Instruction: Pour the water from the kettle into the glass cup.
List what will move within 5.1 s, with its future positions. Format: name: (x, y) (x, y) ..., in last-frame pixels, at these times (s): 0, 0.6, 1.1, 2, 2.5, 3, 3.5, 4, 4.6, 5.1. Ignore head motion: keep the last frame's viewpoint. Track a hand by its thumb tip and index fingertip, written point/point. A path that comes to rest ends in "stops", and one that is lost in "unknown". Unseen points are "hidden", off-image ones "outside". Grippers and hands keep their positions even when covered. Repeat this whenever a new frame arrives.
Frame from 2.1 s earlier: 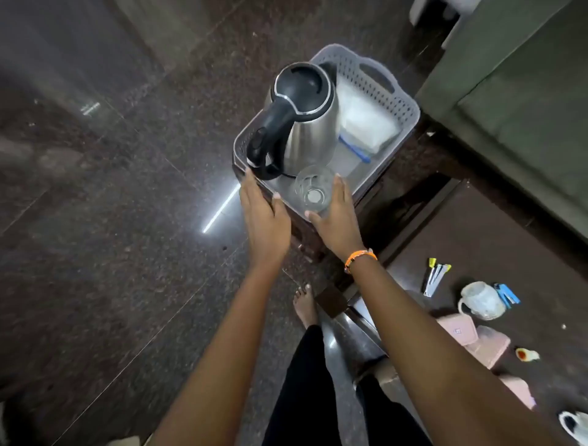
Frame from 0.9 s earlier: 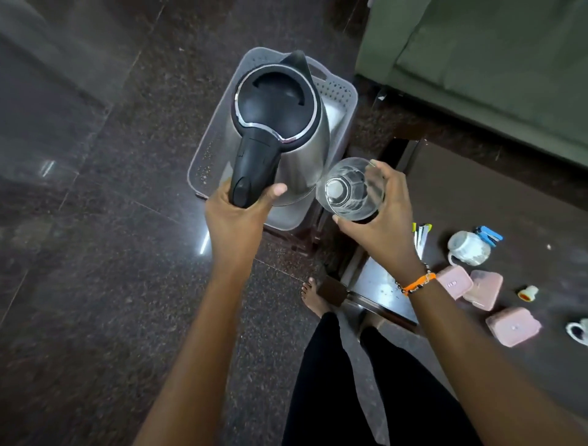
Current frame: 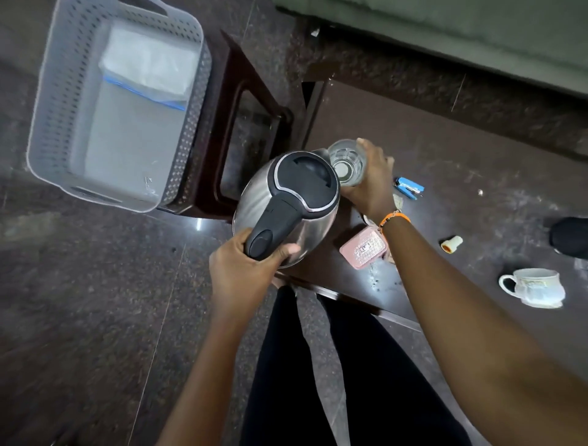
steel electric kettle: (288, 204) (318, 209) (335, 205) (333, 198) (339, 192) (341, 199) (336, 202) (335, 203) (332, 209) (331, 208)
left hand: (299, 246)/(268, 256) (334, 237)/(302, 248) (354, 223)/(317, 240) (327, 190)/(308, 218) (337, 177)/(316, 207) (343, 171)/(321, 204) (338, 169)/(323, 202) stops
right hand: (332, 180)/(357, 142) (345, 183)/(360, 144) (361, 185)/(368, 146) stops

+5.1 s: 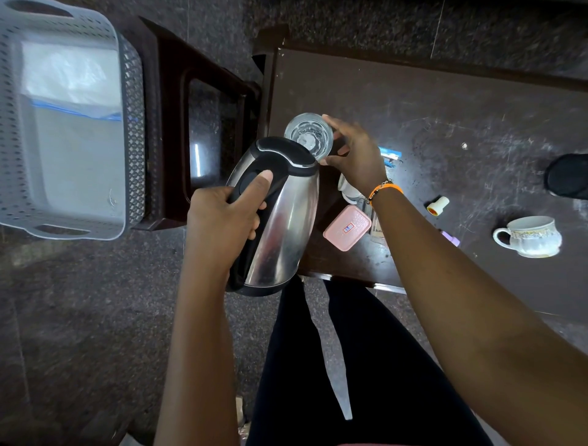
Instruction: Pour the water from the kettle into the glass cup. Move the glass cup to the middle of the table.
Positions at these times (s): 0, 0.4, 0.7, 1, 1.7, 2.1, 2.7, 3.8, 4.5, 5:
steel electric kettle: (274, 214) (274, 216) (273, 214) (272, 214) (275, 214) (275, 213) (277, 213) (267, 215) outside outside
left hand: (265, 170)/(265, 208) (268, 172)/(265, 210) (266, 169)/(264, 207) (264, 168)/(262, 206) (269, 168)/(266, 207) (270, 169)/(268, 206) (270, 166)/(270, 203) (230, 223)/(229, 262) outside outside
right hand: (322, 163)/(325, 117) (321, 163)/(324, 117) (322, 164)/(324, 118) (321, 162)/(324, 117) (322, 164)/(324, 117) (322, 164)/(325, 117) (322, 162)/(325, 116) (333, 161)/(347, 121) (163, 193)/(157, 193) (112, 183)/(113, 158)

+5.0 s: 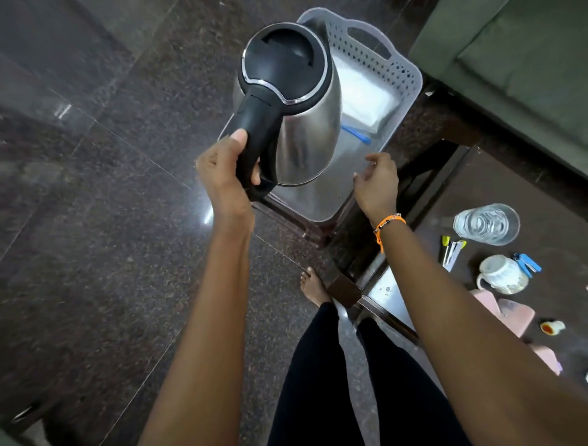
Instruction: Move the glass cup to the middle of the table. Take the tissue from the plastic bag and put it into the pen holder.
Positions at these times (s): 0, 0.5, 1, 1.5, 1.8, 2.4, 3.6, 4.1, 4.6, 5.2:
steel electric kettle: (288, 106) (301, 112) (279, 119) stops
clear glass cup: (487, 224) (487, 224) (487, 224) (487, 224) (487, 224) (491, 218) (565, 288) (562, 298) outside outside
left hand: (243, 131)/(253, 166) (257, 129)/(263, 153) (258, 153)/(249, 138) (402, 233)/(416, 233) (444, 238)/(454, 238) (490, 241)/(495, 236) outside outside (546, 279)/(558, 272) (376, 183)/(379, 172)
right hand: (357, 175)/(367, 159) (355, 176)/(364, 157) (353, 169)/(356, 158) (437, 224)/(442, 218) (460, 227)/(514, 213) (500, 238)/(543, 223) outside outside (580, 285)/(585, 271) (389, 152)/(386, 143)

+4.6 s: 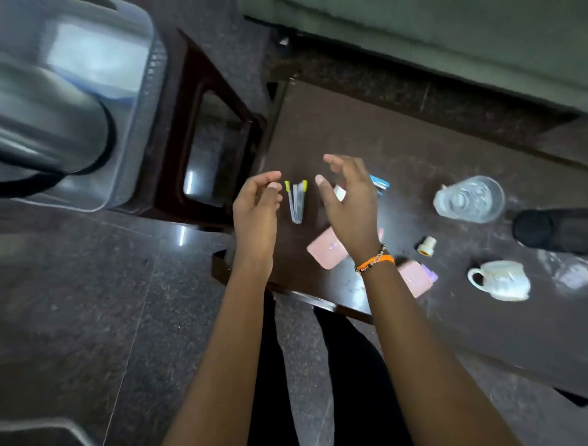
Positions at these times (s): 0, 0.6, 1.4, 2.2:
clear plastic bag with blue zip: (96, 57) (96, 57) (71, 56) (234, 170)
left hand: (275, 187)/(282, 174) (32, 163)/(28, 148) (13, 148)/(14, 140) (178, 212)/(180, 182)
right hand: (321, 177)/(325, 159) (51, 118)/(54, 109) outside (217, 171)/(219, 173)

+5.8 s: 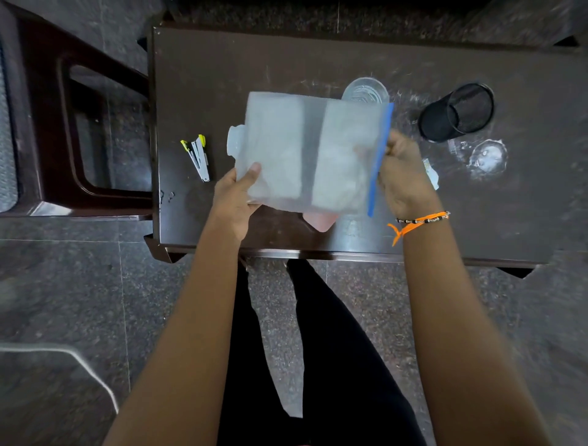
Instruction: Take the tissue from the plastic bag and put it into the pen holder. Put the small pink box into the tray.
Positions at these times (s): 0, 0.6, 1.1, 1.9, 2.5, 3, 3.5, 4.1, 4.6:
clear plastic bag with blue zip: (317, 154) (315, 139) (329, 119) (355, 159) (390, 171) (375, 167) (338, 171) (316, 150) (267, 208)
folded white tissue: (345, 156) (419, 124) (371, 173) (424, 123) (479, 101) (467, 109) (415, 111) (421, 118) (421, 118)
black mesh pen holder: (457, 112) (457, 112) (457, 112) (457, 112) (457, 112) (448, 121) (409, 118) (419, 127) (419, 127)
left hand: (259, 165)/(261, 161) (265, 176)/(287, 148) (333, 141)/(328, 129) (334, 155)/(343, 147) (358, 163)/(359, 136) (350, 164)/(331, 128) (311, 182)/(308, 152) (314, 190)/(303, 164) (226, 198)/(218, 163)
right hand: (353, 149)/(354, 135) (401, 135)/(429, 83) (350, 152)/(353, 138) (427, 135)/(434, 127) (496, 108)/(485, 116) (444, 118)/(500, 93) (396, 117)/(447, 89) (361, 163)/(363, 158) (315, 194)/(321, 166)

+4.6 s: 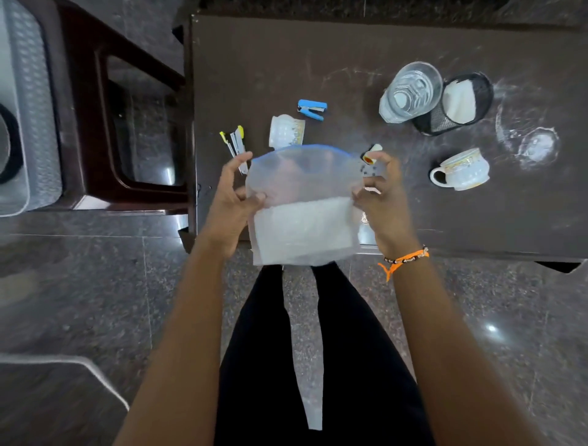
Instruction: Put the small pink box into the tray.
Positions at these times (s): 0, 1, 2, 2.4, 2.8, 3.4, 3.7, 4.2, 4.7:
clear plastic bag with blue zip: (303, 205) (227, 221) (270, 226) stops
small pink-lidded box: (272, 189) (272, 189) (282, 176) (276, 195) (269, 200) (31, 192) outside outside outside
small pink-lidded box: hidden (322, 176) (322, 176) (313, 187) (328, 180) (83, 147) outside outside outside
left hand: (263, 197)/(255, 160) (195, 246)/(193, 239) (253, 189)/(260, 190) (273, 202)/(269, 188) (267, 210)/(256, 195) (19, 217)/(12, 197) outside outside (15, 220)/(18, 205)
right hand: (356, 190)/(361, 160) (288, 207)/(263, 168) (294, 206)/(281, 185) (333, 201)/(311, 167) (346, 183)/(330, 165) (95, 144)/(91, 109) outside outside (73, 182)/(56, 181)

